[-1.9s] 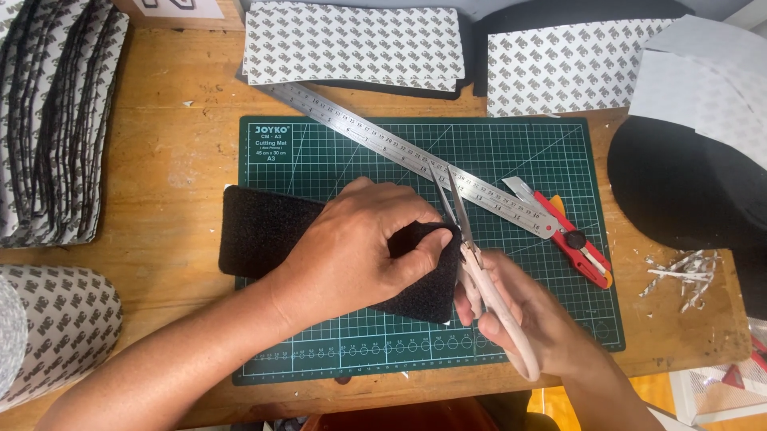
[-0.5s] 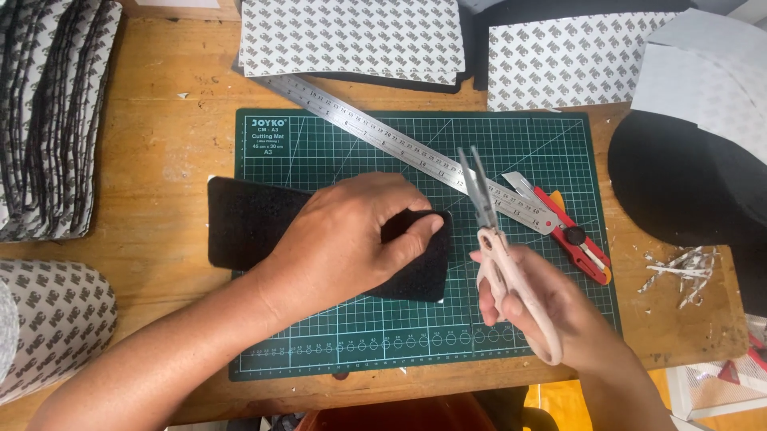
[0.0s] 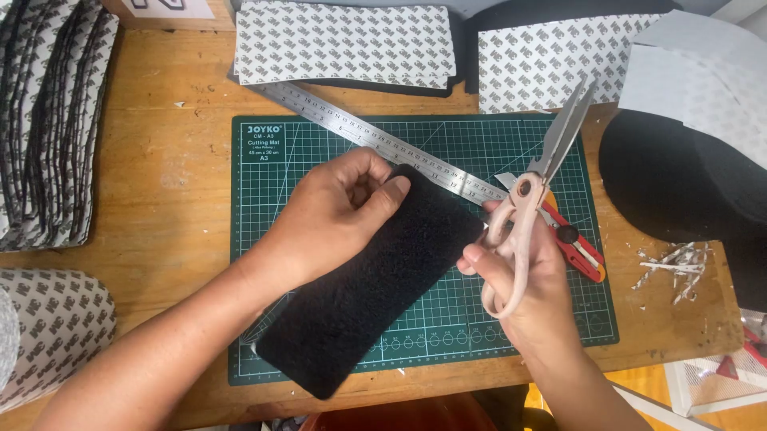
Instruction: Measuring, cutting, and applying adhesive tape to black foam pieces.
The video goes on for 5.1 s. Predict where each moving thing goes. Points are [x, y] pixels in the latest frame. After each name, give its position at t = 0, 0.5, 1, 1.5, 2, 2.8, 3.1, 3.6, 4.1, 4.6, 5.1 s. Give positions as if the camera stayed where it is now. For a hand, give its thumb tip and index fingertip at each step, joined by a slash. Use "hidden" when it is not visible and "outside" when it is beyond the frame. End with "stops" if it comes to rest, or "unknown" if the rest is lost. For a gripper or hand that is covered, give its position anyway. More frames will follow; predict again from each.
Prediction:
black rectangular foam piece: [369, 280] [372, 317] [383, 299] [382, 306] [380, 308] [380, 309] [378, 309] [370, 313] [365, 311] [344, 282] [338, 293]
pink-handled scissors: [529, 193] [495, 186] [466, 228] [460, 241] [460, 237] [461, 241] [463, 242] [463, 243] [466, 244] [485, 213] [474, 198]
left hand: [403, 185]/[383, 202] [434, 238]/[431, 205] [408, 196]/[409, 195] [412, 203]/[416, 208] [414, 206]/[416, 211] [415, 206]/[419, 211] [415, 208]/[418, 210] [415, 213]/[416, 216] [415, 216]/[406, 213] [360, 170]/[352, 161] [348, 144]/[363, 150]
right hand: [468, 253]/[497, 201] [452, 252]/[462, 202] [465, 295]/[442, 241] [461, 307]/[453, 278] [468, 305]/[448, 250] [463, 304]/[448, 258] [464, 299]/[450, 260] [470, 305]/[453, 253] [474, 299]/[459, 249] [489, 269]/[464, 225] [455, 240]/[498, 171]

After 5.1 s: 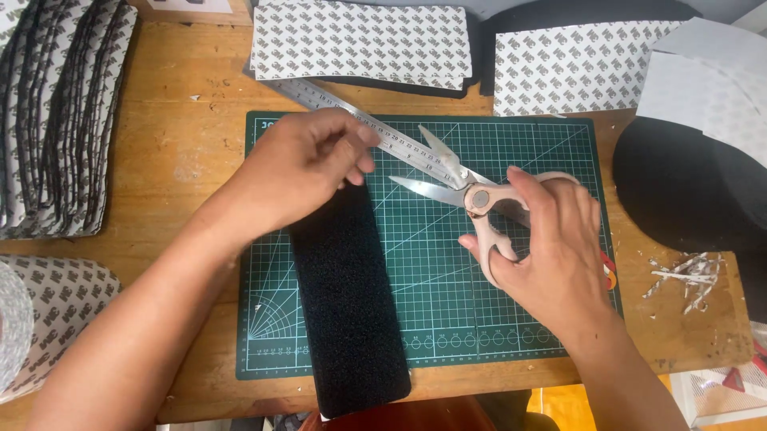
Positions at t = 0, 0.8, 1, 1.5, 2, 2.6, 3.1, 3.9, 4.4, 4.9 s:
pink-handled scissors: [487, 201] [468, 219] [469, 220] [489, 213] [566, 181] [568, 175] [554, 185] [497, 275] [527, 327] [540, 346]
left hand: [363, 143]/[377, 149] [433, 219]/[431, 219] [434, 217]/[434, 218] [399, 171]/[407, 178] [461, 297]/[473, 293] outside/[480, 428] outside outside outside [377, 390]/[429, 358]
right hand: [465, 243]/[513, 175] [481, 234]/[503, 188] [479, 230]/[502, 193] [490, 224]/[526, 184] [518, 207]/[605, 163] [522, 209]/[596, 160] [513, 222]/[582, 169] [470, 326]/[514, 253] [491, 374]/[537, 301] [503, 386]/[546, 315]

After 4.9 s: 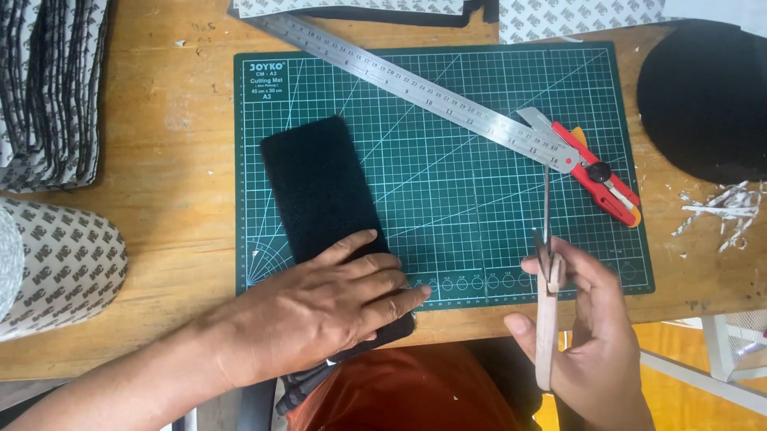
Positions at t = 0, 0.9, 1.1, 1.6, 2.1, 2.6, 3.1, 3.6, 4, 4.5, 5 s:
black rectangular foam piece: [336, 230] [328, 203] [330, 207] [341, 239] [360, 214] [369, 214] [370, 216] [369, 217] [369, 218] [365, 221] [360, 224]
pink-handled scissors: [549, 278] [511, 200] [502, 180] [511, 148] [488, 202] [476, 181] [474, 178] [472, 176] [473, 177] [482, 185] [481, 193]
left hand: [375, 328]/[428, 294] [424, 181]/[421, 171] [420, 170]/[417, 165] [399, 179]/[391, 183] [361, 131]/[341, 130] [363, 129]/[344, 132] [363, 131]/[347, 134] [364, 132]/[348, 135] [364, 134]/[345, 136] stops
right hand: [509, 322]/[555, 245] [463, 251]/[494, 190] [451, 234]/[478, 180] [464, 211]/[490, 146] [476, 270]/[455, 203] [464, 245]/[448, 194] [458, 240]/[447, 209] [459, 236]/[451, 213] [459, 233]/[449, 207] [463, 245]/[454, 196] [471, 251]/[461, 202]

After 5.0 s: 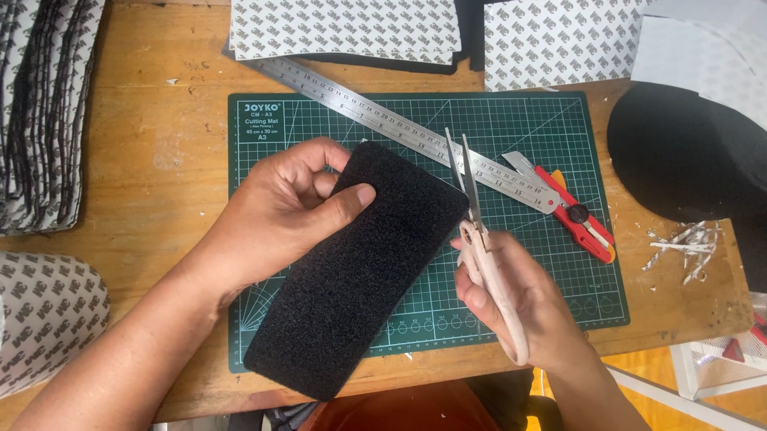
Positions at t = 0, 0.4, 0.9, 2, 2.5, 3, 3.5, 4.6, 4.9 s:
black rectangular foam piece: [358, 268] [353, 269] [361, 273] [368, 278] [358, 278] [341, 280] [322, 299] [311, 319] [311, 318]
pink-handled scissors: [476, 239] [474, 242] [476, 241] [483, 242] [484, 247] [486, 249] [497, 257] [465, 272] [461, 272]
left hand: [368, 191]/[347, 191] [368, 192]/[344, 192] [373, 195]/[352, 198] [376, 205]/[353, 203] [375, 203]/[349, 201] [370, 205]/[363, 205] [384, 225]/[396, 235] [400, 268]/[385, 287] [398, 268]/[397, 284]
right hand: [468, 297]/[457, 246] [466, 302]/[456, 251] [471, 302]/[456, 248] [473, 300]/[460, 248] [469, 302]/[461, 258] [478, 299]/[465, 263] [493, 313]/[475, 262] [479, 329]/[452, 278] [474, 326]/[446, 274]

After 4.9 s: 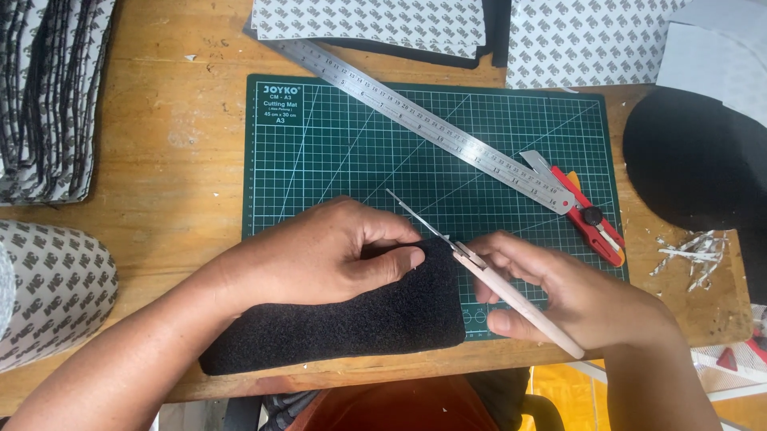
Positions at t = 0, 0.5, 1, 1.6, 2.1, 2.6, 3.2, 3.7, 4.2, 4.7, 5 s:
black rectangular foam piece: [327, 305] [323, 304] [317, 299] [335, 276] stops
pink-handled scissors: [476, 267] [472, 266] [488, 239] [490, 172] [460, 198] [455, 206] [466, 202] [452, 204] [442, 206] [473, 184] [497, 169]
left hand: [420, 259]/[415, 275] [418, 259]/[417, 275] [414, 253]/[374, 268] [382, 175]/[414, 164] [415, 221]/[415, 199] [422, 206]/[420, 201] [409, 194]/[419, 187] [414, 195]/[412, 195] [400, 192]/[404, 194] [384, 163]/[383, 164] [341, 130]/[349, 145]
right hand: [487, 321]/[460, 269] [485, 321]/[463, 270] [493, 293]/[472, 245] [466, 210]/[509, 134] [460, 208]/[487, 160] [474, 222]/[482, 170] [486, 217]/[496, 167] [480, 215]/[484, 171] [460, 219]/[472, 178] [482, 209]/[510, 155] [490, 215]/[527, 148]

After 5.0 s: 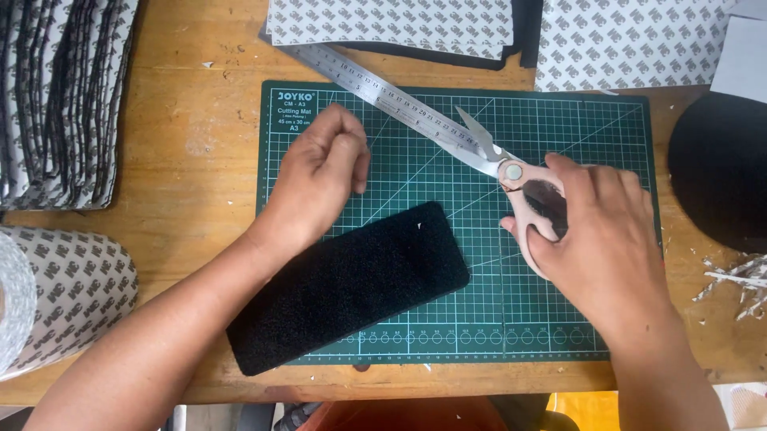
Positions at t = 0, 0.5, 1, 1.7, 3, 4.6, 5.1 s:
left hand: [352, 140]/[359, 156] [400, 201]/[392, 221] [405, 188]/[411, 193] [410, 192]/[412, 197] [619, 323]/[587, 286] outside outside/[452, 392]
right hand: [510, 228]/[553, 158] [533, 230]/[549, 158] [424, 240]/[427, 230] [449, 231]/[446, 224] [615, 319]/[608, 299] [487, 300]/[487, 240] [410, 289]/[398, 200]

